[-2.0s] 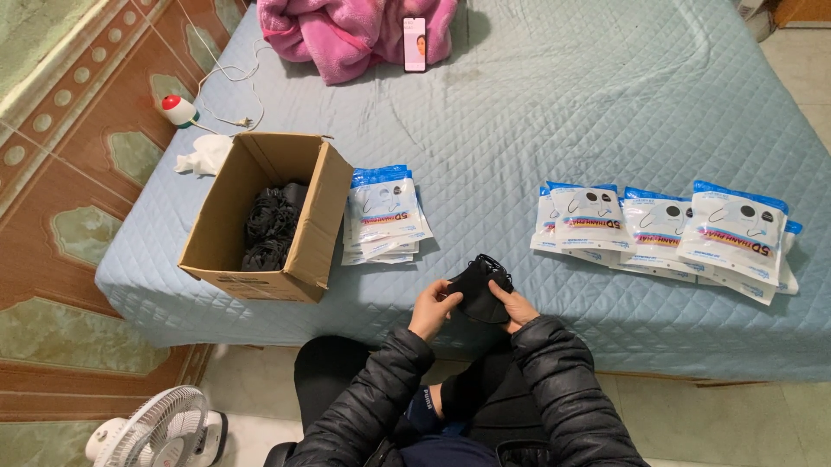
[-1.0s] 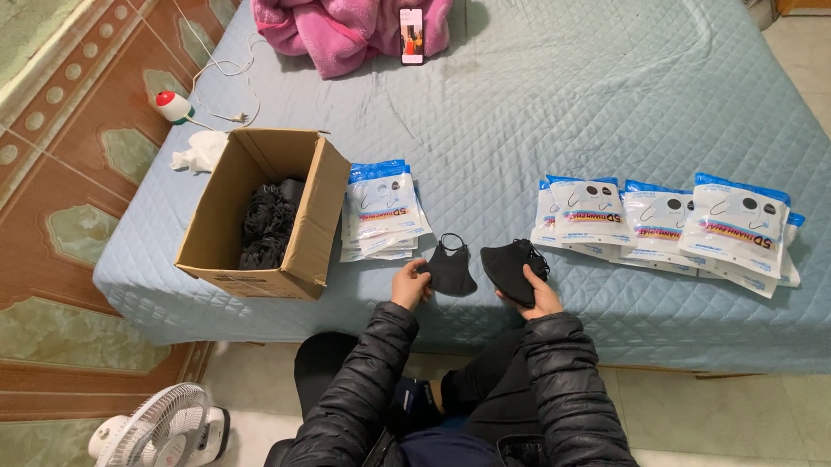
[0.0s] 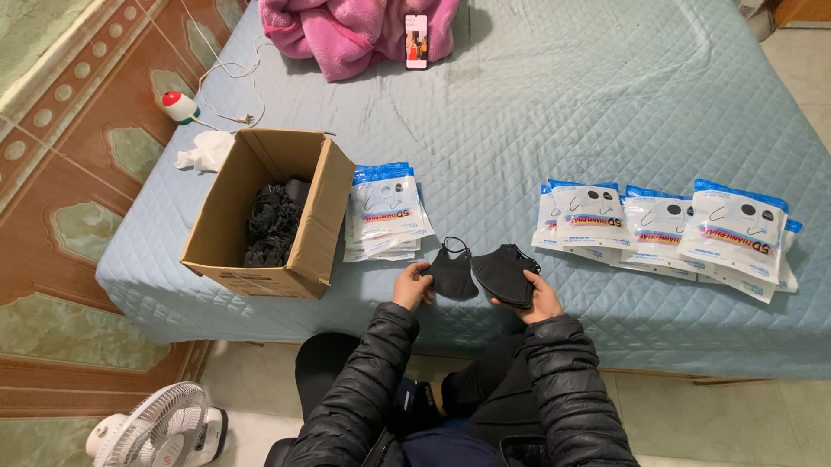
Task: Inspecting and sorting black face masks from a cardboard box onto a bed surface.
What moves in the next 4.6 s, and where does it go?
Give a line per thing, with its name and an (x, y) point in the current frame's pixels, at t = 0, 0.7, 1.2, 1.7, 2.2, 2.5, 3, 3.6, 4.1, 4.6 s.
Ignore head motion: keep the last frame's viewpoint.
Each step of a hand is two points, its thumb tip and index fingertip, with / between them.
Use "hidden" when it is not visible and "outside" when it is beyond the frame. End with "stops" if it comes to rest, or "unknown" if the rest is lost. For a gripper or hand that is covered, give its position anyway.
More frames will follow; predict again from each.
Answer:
left hand: (430, 276)/(427, 265) (433, 278)/(429, 268) (433, 278)/(429, 267) (432, 277)/(429, 267) (433, 278)/(430, 268) (433, 277)/(429, 268) (426, 271)/(420, 262) (473, 279)/(467, 255) (471, 282)/(461, 264) (470, 285)/(463, 274)
right hand: (524, 268)/(509, 266) (519, 271)/(507, 270) (514, 274)/(506, 271) (513, 275)/(506, 274) (513, 276)/(506, 274) (512, 276)/(505, 274) (508, 278)/(503, 274) (500, 280)/(497, 272) (500, 277)/(497, 269) (494, 279)/(492, 270)

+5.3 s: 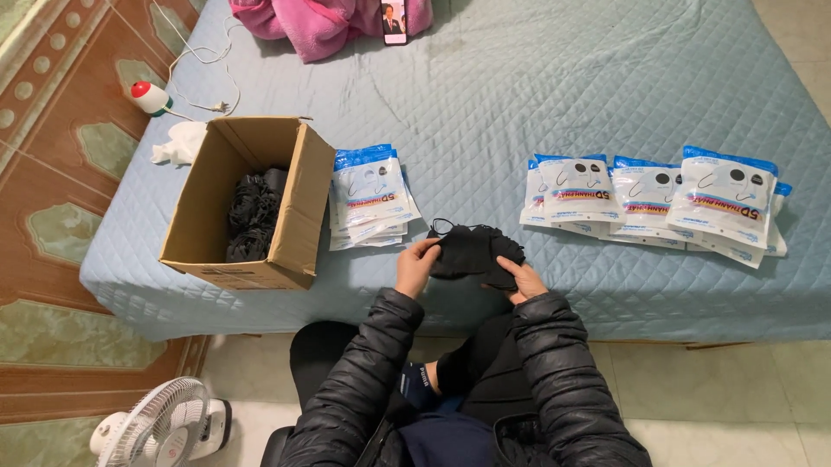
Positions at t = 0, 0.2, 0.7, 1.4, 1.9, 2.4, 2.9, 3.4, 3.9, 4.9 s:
stack of black face masks: (503, 261) (506, 247) (500, 250) (498, 252) (495, 255) (478, 265) (489, 256) (489, 253) (485, 250) (480, 256)
black face mask: (464, 250) (446, 233) (438, 255) stops
left hand: (438, 249)/(439, 242) (419, 238)/(420, 231) (420, 257)/(418, 249) (438, 273)/(429, 238) (442, 280)/(442, 245) (446, 277)/(449, 248) (447, 276)/(445, 251) (445, 273)/(443, 249) (440, 262)/(436, 239) (445, 260)/(445, 255)
right hand: (496, 258)/(494, 246) (511, 249)/(510, 242) (510, 250)/(510, 246) (505, 252)/(503, 249) (503, 255)/(502, 252) (483, 266)/(481, 261) (497, 257)/(492, 253) (496, 255)/(491, 248) (492, 254)/(489, 248) (488, 258)/(487, 245)

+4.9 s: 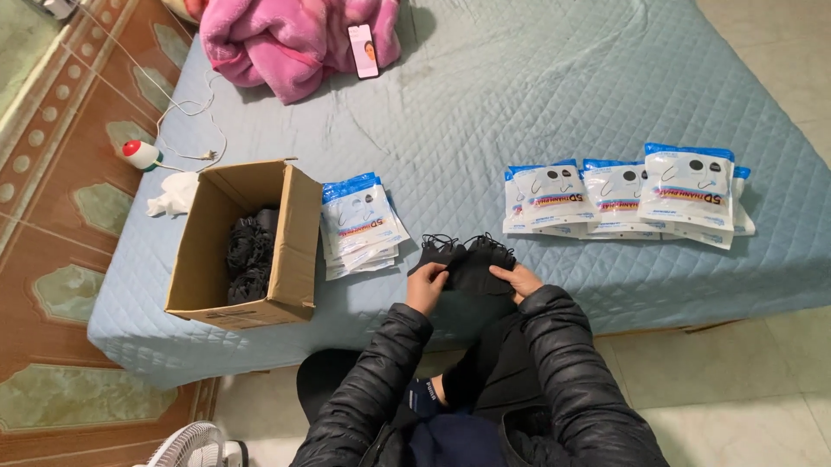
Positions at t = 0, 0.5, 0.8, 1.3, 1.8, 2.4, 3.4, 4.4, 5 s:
black face mask: hidden (432, 249) (430, 264) (423, 268) (412, 265) stops
left hand: (448, 273)/(447, 269) (418, 260)/(417, 252) (418, 269)/(417, 260) (418, 273)/(417, 261) (439, 291)/(437, 258) (444, 287)/(442, 261) (445, 288)/(442, 265) (440, 278)/(437, 257) (456, 279)/(451, 269)

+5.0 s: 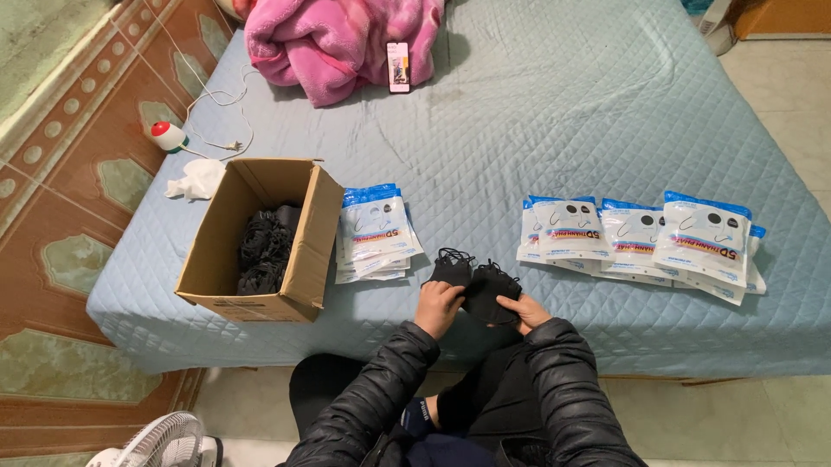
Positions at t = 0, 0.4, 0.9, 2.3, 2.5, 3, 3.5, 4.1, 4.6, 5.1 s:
stack of black face masks: (491, 294) (499, 298) (515, 281) (510, 284) (510, 285) stops
black face mask: hidden (473, 292) (450, 278) (450, 286) stops
left hand: (467, 298)/(463, 288) (450, 289)/(450, 284) (427, 280)/(427, 273) (427, 289)/(430, 280) stops
right hand: (498, 299)/(493, 287) (501, 297)/(497, 287) (519, 283)/(517, 275) (516, 287)/(513, 277) (516, 287)/(512, 279) (517, 286)/(513, 278) (518, 283)/(510, 282) (515, 283)/(509, 286) (514, 287)/(509, 281) (512, 289)/(510, 282)

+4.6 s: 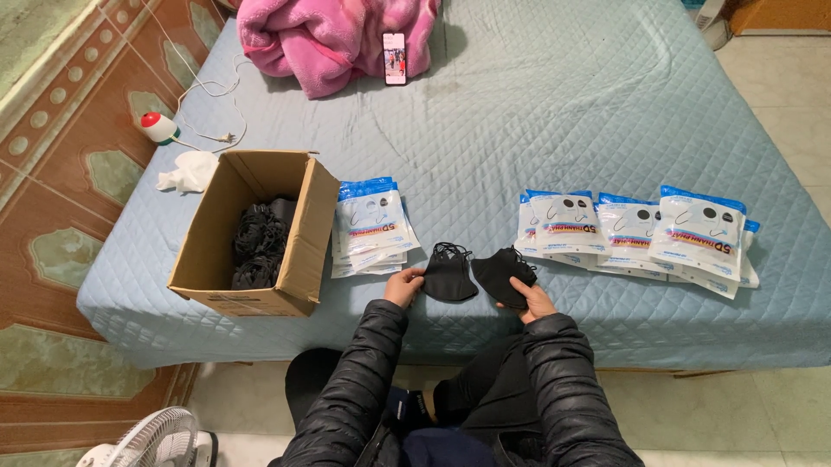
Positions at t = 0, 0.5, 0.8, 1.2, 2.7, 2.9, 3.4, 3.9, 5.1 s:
left hand: (424, 281)/(426, 272) (423, 280)/(425, 272) (423, 281)/(426, 273) (423, 280)/(426, 272) (423, 281)/(425, 273) (423, 280)/(425, 273) (423, 280)/(425, 272) (422, 280)/(424, 273) (464, 282)/(455, 261)
right hand: (512, 278)/(507, 271) (510, 280)/(508, 272) (511, 278)/(508, 271) (509, 280)/(508, 270) (510, 281)/(509, 271) (509, 281)/(507, 272) (509, 281)/(507, 273) (510, 280)/(507, 274) (495, 287)/(495, 274)

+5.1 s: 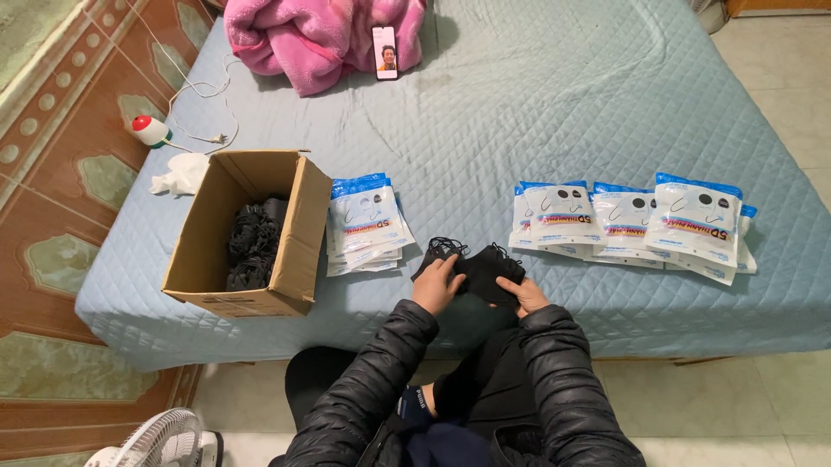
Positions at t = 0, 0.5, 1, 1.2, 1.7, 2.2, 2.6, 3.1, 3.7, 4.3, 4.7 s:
black face mask: hidden hidden (467, 268) (451, 253) (442, 266) stops
left hand: (464, 276)/(455, 256) (460, 274)/(457, 273) (445, 267)/(445, 262) (427, 253)/(428, 247) (418, 270)/(417, 263) stops
right hand: (496, 280)/(495, 267) (495, 280)/(495, 269) (495, 278)/(495, 267) (500, 278)/(500, 268) (509, 268)/(507, 267) stops

